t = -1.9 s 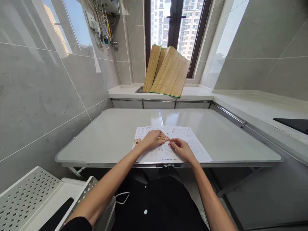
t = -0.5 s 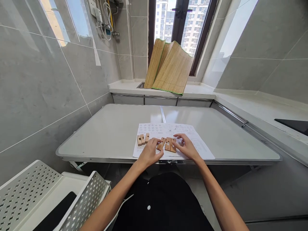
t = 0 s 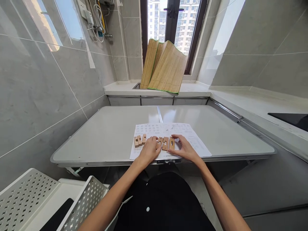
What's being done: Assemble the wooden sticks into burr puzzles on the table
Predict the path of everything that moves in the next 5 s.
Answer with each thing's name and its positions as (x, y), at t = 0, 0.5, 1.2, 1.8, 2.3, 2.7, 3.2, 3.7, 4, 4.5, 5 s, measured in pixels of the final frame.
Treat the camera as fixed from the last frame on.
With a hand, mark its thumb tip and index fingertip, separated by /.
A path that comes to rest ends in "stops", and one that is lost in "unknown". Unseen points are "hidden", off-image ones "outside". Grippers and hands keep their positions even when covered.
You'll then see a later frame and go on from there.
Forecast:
flat brown slotted wooden piece: (165, 144) (165, 144) (165, 144) (165, 144) hidden hidden hidden hidden hidden (169, 145) (178, 139)
flat brown slotted wooden piece: (172, 144) (174, 138) (165, 137) (165, 139) (163, 142) (159, 146) (160, 145) (159, 146) (159, 145) (155, 141) (158, 143)
left hand: (161, 146)/(160, 140) (160, 144)/(158, 147) (157, 139)/(156, 144) (156, 139)/(155, 144) (155, 138)/(156, 144) (158, 140)/(156, 148) (159, 142)/(157, 149) (158, 142)/(157, 151) (157, 141)/(155, 150) (153, 141)/(154, 145) (154, 143)/(155, 147)
right hand: (169, 150)/(171, 136) (173, 144)/(174, 132) (167, 145)/(166, 132) (167, 148)/(165, 132) (165, 152)/(162, 134) (161, 158)/(158, 138) (162, 156)/(160, 137) (161, 157)/(159, 138) (161, 155)/(159, 137) (164, 148)/(170, 139) (175, 143)/(181, 132)

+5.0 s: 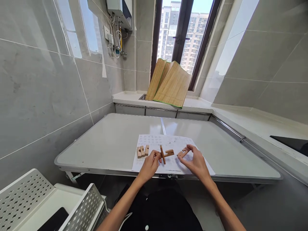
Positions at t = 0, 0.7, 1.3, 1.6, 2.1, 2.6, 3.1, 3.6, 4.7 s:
flat brown slotted wooden piece: (166, 154) (168, 160) (164, 160) (166, 162) (169, 162) (177, 155) (190, 142) (190, 138) (190, 138)
flat brown slotted wooden piece: (183, 153) (166, 153) (165, 157) (166, 165) (170, 165) (178, 158) (192, 143) (189, 139) (189, 139)
flat brown slotted wooden piece: (163, 155) (164, 164) (163, 165) (167, 160) (170, 160) (178, 154) (192, 141) (190, 137) (190, 137)
left hand: (160, 154)/(160, 159) (162, 159)/(165, 162) (162, 160)/(165, 162) (163, 161)/(165, 161) (164, 161)/(165, 163) (164, 162)/(165, 158) (164, 163)/(165, 161) (164, 164)/(166, 164) (164, 161)/(165, 163)
right hand: (180, 156)/(186, 146) (167, 164)/(167, 144) (168, 167)/(164, 148) (169, 172)/(165, 153) (175, 171)/(170, 154) (181, 162)/(178, 148) (192, 141)/(194, 140) (194, 154)/(201, 148) (190, 151)/(193, 146)

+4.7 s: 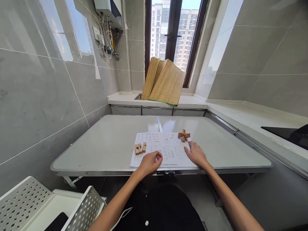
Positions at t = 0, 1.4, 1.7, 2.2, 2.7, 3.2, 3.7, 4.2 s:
pale notched wooden stick: (137, 150) (141, 147) (143, 148) (147, 149) (146, 151) (145, 156) (142, 155) (142, 156)
pale notched wooden stick: (140, 148) hidden hidden (152, 149) (149, 151) stops
pale notched wooden stick: (144, 147) (144, 146) (152, 145) (155, 150) stops
left hand: (161, 159)/(162, 160) (147, 151)/(148, 143) (156, 150)/(154, 141) (152, 158)/(150, 142) (149, 157)/(145, 146) (147, 164)/(146, 150) (145, 163)/(141, 150) (145, 163)/(142, 151)
right hand: (186, 147)/(190, 142) (185, 146)/(187, 142) (185, 146)/(188, 142) (185, 146)/(188, 142) (189, 144)/(189, 141) (162, 155)/(159, 150) (154, 156)/(153, 151) (157, 154)/(155, 149)

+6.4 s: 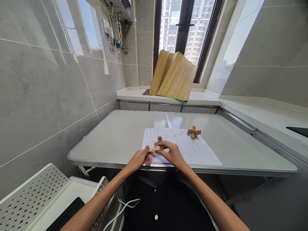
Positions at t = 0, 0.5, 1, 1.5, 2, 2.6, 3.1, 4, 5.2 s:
pale notched wooden stick: (151, 151) (152, 144) (149, 142) (149, 142) (150, 140) (153, 141) stops
pale notched wooden stick: (158, 146) (158, 146) (158, 146) (158, 146) (158, 146) (158, 146) (163, 144) (168, 149) (168, 150)
pale notched wooden stick: (158, 144) (161, 139) (166, 140) (173, 141) (175, 141) (174, 141) (174, 142) (170, 149) (175, 141)
left hand: (149, 146)/(154, 158) (148, 144)/(151, 152) (147, 144)/(148, 149) (147, 144)/(147, 149) (149, 142)/(147, 147) (155, 148)/(153, 142) (169, 152)/(164, 141) (170, 157)/(167, 143) (170, 159)/(167, 144)
right hand: (156, 150)/(155, 147) (160, 145)/(157, 142) (164, 145)/(167, 138) (173, 147)/(173, 145) (173, 146)/(172, 144) (173, 146)/(172, 145) (173, 146)/(171, 145) (173, 150)/(171, 149) (181, 141)/(180, 143)

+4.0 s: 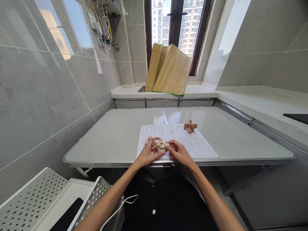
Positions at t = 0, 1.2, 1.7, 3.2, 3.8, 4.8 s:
pale notched wooden stick: (148, 139) (148, 139) (148, 139) (156, 137) (165, 139) (163, 141)
pale notched wooden stick: (165, 146) (169, 137) (169, 137) (167, 138) (169, 141) (167, 142)
left hand: (165, 154)/(161, 140) (165, 156)/(162, 141) (166, 156)/(162, 142) (156, 138)/(158, 143) (164, 140)/(166, 139) (170, 153)/(166, 138)
right hand: (167, 147)/(165, 146) (175, 137)/(174, 139) (174, 137)/(174, 139) (173, 138)/(173, 140) (175, 139)/(173, 140) (170, 142)/(170, 142)

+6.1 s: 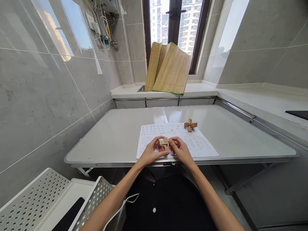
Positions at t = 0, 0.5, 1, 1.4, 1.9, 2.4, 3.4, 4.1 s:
pale notched wooden stick: (163, 141) (158, 139) (153, 137) (154, 137) (158, 138) (159, 139) (162, 142) (163, 143)
pale notched wooden stick: (167, 148) (167, 148) (164, 148) (168, 141) (174, 137) (176, 139) (164, 147) (165, 149)
pale notched wooden stick: (166, 141) (161, 137) (155, 135) (156, 135) (160, 137) (161, 138) (164, 140) (165, 144)
left hand: (170, 154)/(166, 139) (163, 143)/(159, 136) (159, 139)/(154, 133) (160, 140)/(154, 134) (163, 143)/(158, 135) (165, 145)/(160, 136) (167, 153)/(164, 138) (168, 154)/(166, 140)
right hand: (170, 141)/(168, 142) (169, 141)/(168, 141) (161, 152)/(162, 143) (169, 141)/(168, 140) (176, 138)/(173, 136) (173, 140)/(175, 136) (167, 137)/(162, 144) (166, 139)/(162, 144)

